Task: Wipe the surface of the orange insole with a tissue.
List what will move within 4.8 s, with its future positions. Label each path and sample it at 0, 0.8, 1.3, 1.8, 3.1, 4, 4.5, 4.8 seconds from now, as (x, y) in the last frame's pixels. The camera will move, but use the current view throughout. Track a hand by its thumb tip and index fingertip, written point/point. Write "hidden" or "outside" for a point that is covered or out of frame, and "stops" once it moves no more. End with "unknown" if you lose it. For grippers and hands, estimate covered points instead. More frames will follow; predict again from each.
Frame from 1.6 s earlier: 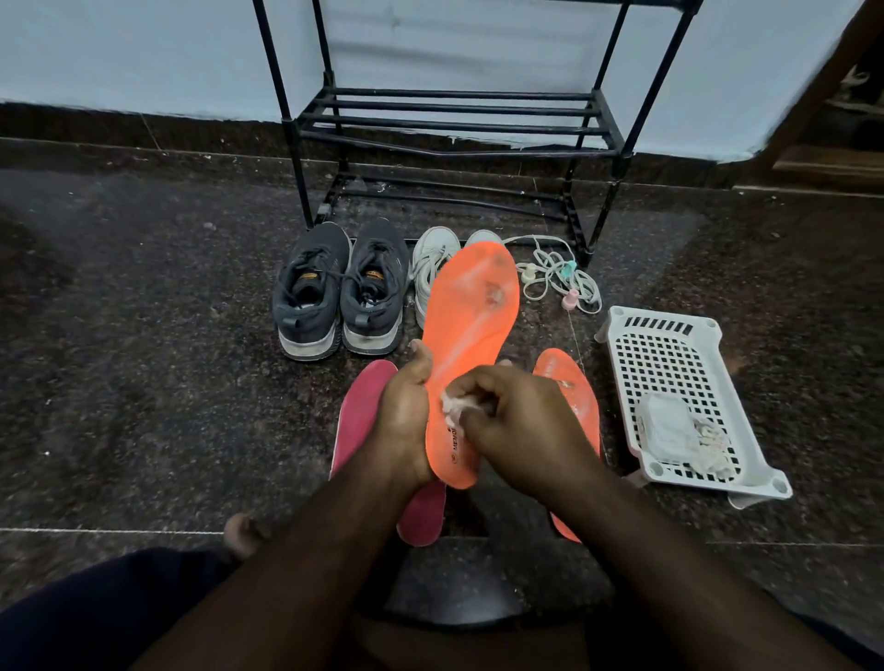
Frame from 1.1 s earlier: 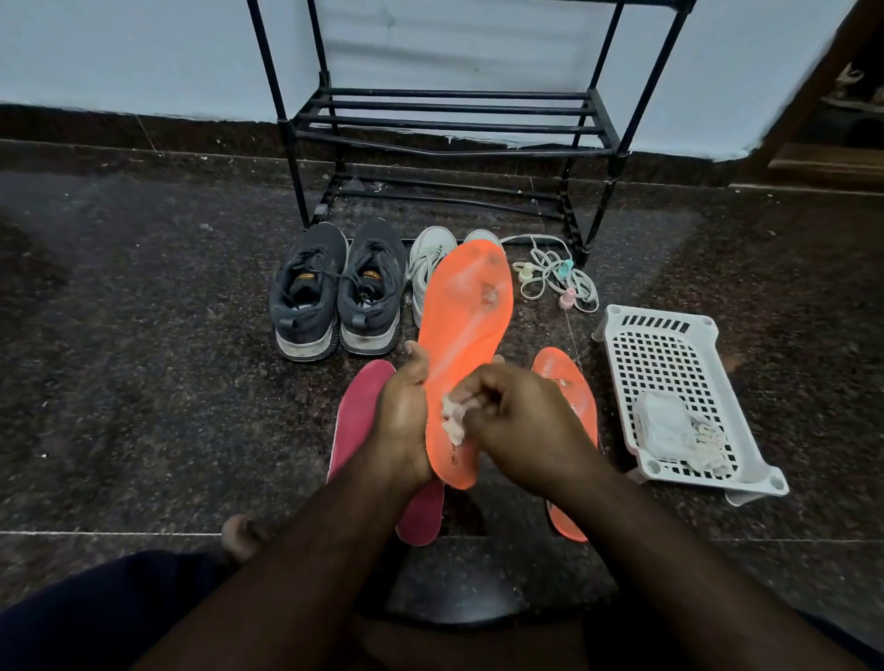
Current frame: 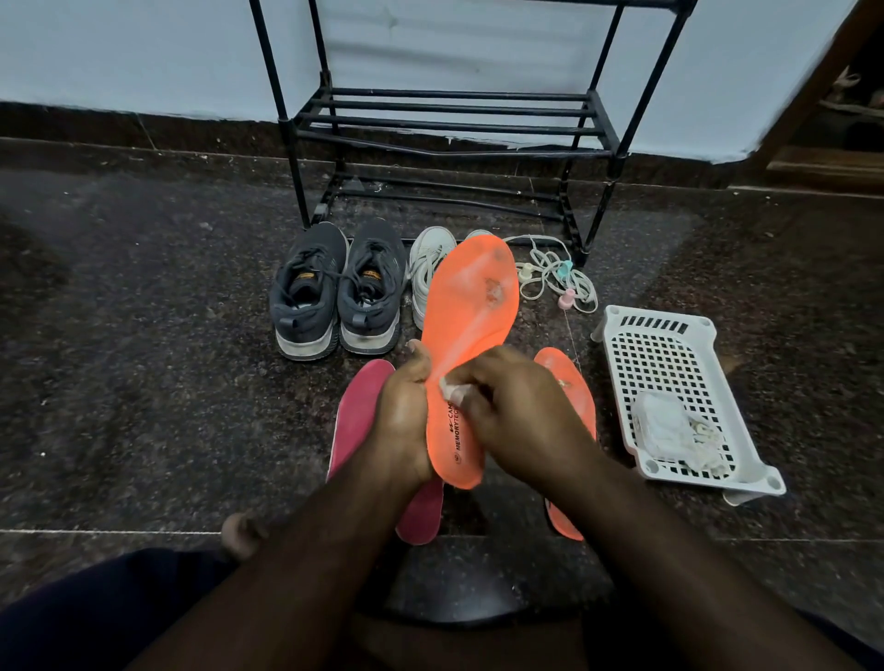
orange insole: (459, 356) (462, 401) (465, 403) (463, 398) (469, 402) (476, 422) (480, 446) (479, 443)
crumpled white tissue: (454, 392) (444, 417) (452, 408) (444, 407) (478, 371) (498, 350) (492, 343) (479, 351)
left hand: (420, 340)/(486, 355) (431, 337)/(493, 353) (432, 340)/(495, 366) (427, 333)/(496, 352) (440, 341)/(501, 353) (467, 344)/(511, 352) (446, 343)/(514, 364) (451, 346)/(516, 361)
right hand: (456, 392)/(446, 387) (452, 413)/(435, 409) (465, 401)/(445, 394) (458, 407)/(443, 401) (488, 364)/(478, 366) (496, 350)/(498, 336) (511, 345)/(497, 338) (490, 355)/(482, 350)

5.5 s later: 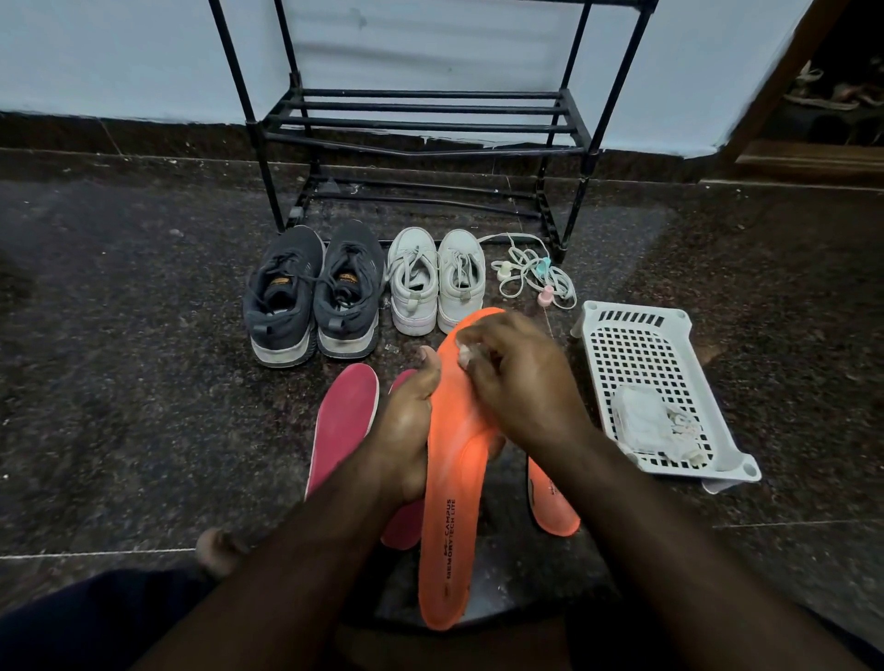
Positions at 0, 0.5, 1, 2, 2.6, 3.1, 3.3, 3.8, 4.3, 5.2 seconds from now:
crumpled white tissue: (464, 356) (476, 336) (444, 359) (489, 336) (496, 326) (470, 368) (472, 362) (480, 351) (458, 349) (516, 338)
left hand: (440, 348)/(501, 370) (444, 338)/(499, 364) (422, 349)/(494, 384) unknown
right hand: (472, 353)/(463, 338) (492, 345)/(473, 331) (461, 378)/(444, 371) (504, 342)/(491, 329) (499, 327)/(492, 318) (477, 365)/(461, 354) (490, 373)/(474, 362) (498, 374)/(485, 352) (479, 376)/(463, 370) (529, 340)/(507, 329)

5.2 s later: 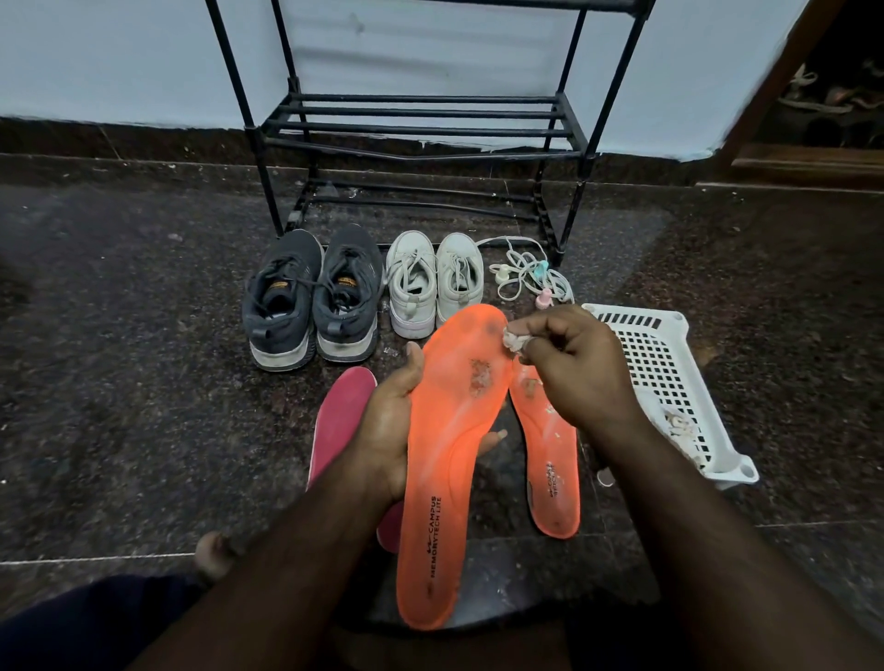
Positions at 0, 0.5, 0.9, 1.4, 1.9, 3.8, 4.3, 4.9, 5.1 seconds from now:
orange insole: (443, 450) (451, 448) (450, 441) (451, 442) (460, 453) (445, 463) (429, 430) (435, 425) (439, 425)
crumpled white tissue: (514, 340) (482, 361) (476, 357) (466, 366) (453, 348) (456, 354) (441, 373) (447, 388) (457, 378)
left hand: (422, 347)/(486, 368) (430, 356)/(483, 375) (427, 352)/(476, 366) (424, 353)/(465, 365) (450, 364)/(472, 367) (461, 342)/(510, 357) (393, 341)/(460, 354) (392, 333)/(466, 349) (420, 345)/(471, 352)
right hand: (527, 343)/(505, 331) (496, 364)/(482, 356) (484, 364)/(483, 354) (471, 368)/(471, 359) (471, 367)/(455, 358) (474, 365)/(451, 343) (463, 384)/(439, 377) (472, 383)/(431, 367) (478, 378)/(454, 368)

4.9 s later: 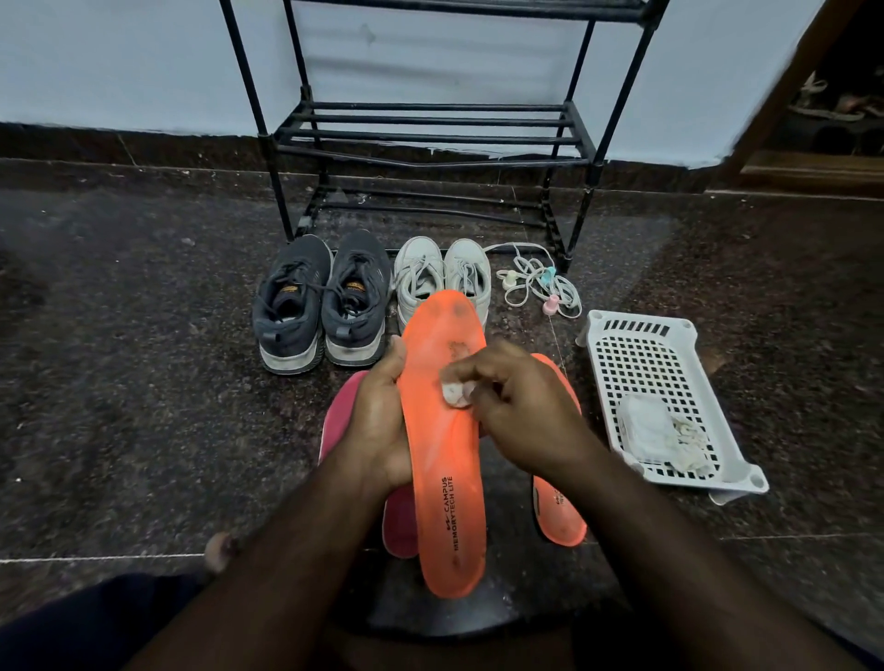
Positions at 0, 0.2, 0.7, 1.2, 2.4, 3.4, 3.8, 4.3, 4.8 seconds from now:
orange insole: (443, 430) (447, 430) (452, 425) (450, 406) (449, 420) (444, 401) (442, 401) (442, 396) (444, 405)
crumpled white tissue: (456, 393) (465, 383) (473, 367) (461, 369) (433, 430) (445, 407) (436, 409) (435, 410) (464, 372)
left hand: (401, 338)/(475, 354) (429, 350)/(480, 357) (437, 349)/(492, 372) (424, 351)/(483, 368) (426, 355)/(479, 393) (412, 350)/(473, 358) stops
right hand: (481, 389)/(440, 372) (487, 383)/(463, 373) (483, 367)/(477, 356) (479, 373)/(466, 368) (443, 429)/(428, 417) (447, 403)/(439, 393) (442, 408)/(428, 395) (446, 403)/(431, 394) (479, 372)/(460, 363)

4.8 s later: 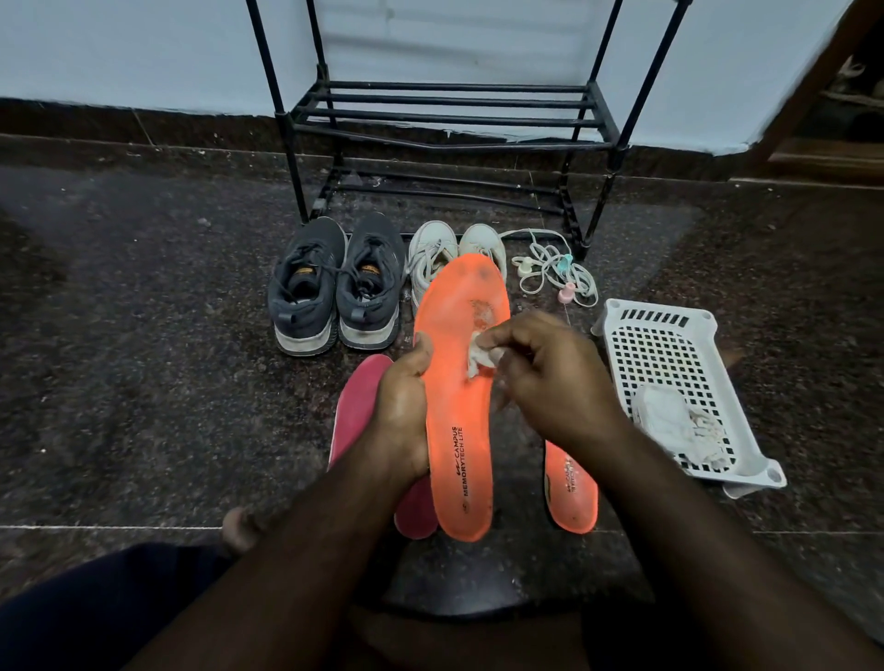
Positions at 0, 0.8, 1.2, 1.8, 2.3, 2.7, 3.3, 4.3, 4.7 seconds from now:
orange insole: (459, 389) (471, 397) (473, 401) (466, 402) (459, 387) (458, 388) (458, 389) (444, 380) (450, 371)
crumpled white tissue: (481, 356) (481, 349) (480, 372) (453, 399) (450, 387) (449, 416) (455, 396) (480, 392) (489, 369)
left hand: (428, 333)/(489, 347) (448, 343)/(502, 355) (449, 344)/(508, 360) (437, 342)/(501, 367) (424, 336)/(489, 359) (424, 337)/(480, 351) (431, 339)/(487, 347) (408, 330)/(468, 342) (440, 315)/(486, 328)
right hand: (496, 357)/(476, 347) (493, 356)/(483, 346) (484, 371)/(475, 359) (458, 398)/(448, 389) (455, 393)/(454, 384) (455, 413)/(442, 414) (467, 386)/(450, 386) (483, 396)/(479, 377) (494, 365)/(490, 352)

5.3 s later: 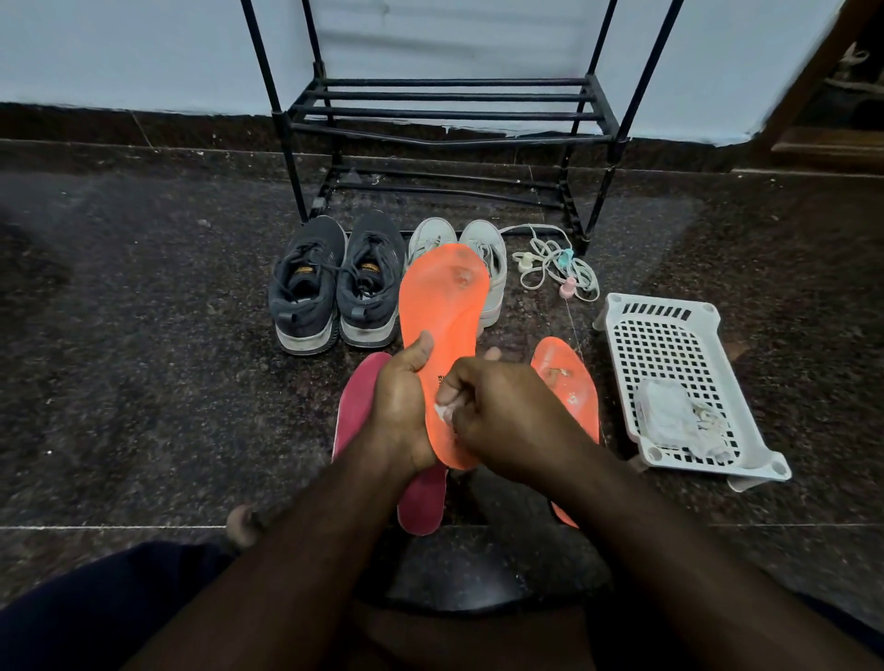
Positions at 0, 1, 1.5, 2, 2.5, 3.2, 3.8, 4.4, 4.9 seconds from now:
orange insole: (443, 351) (427, 337) (438, 343) (447, 348) (434, 339) (415, 333) (436, 350) (428, 335) (445, 346)
crumpled white tissue: (446, 411) (451, 430) (451, 388) (449, 369) (467, 376) (470, 413) (448, 430) (454, 416) (450, 386)
left hand: (429, 325)/(487, 340) (414, 327)/(469, 323) (427, 328)/(478, 325) (434, 335)/(487, 339) (421, 328)/(472, 323) (405, 323)/(448, 303) (427, 334)/(469, 318) (420, 326)/(474, 320) (433, 333)/(489, 330)
right hand: (452, 408)/(440, 403) (458, 423)/(446, 405) (458, 394)/(440, 384) (467, 374)/(450, 366) (470, 373)/(457, 361) (484, 417)/(469, 406) (449, 430)/(431, 426) (463, 412)/(446, 408) (456, 388)/(439, 372)

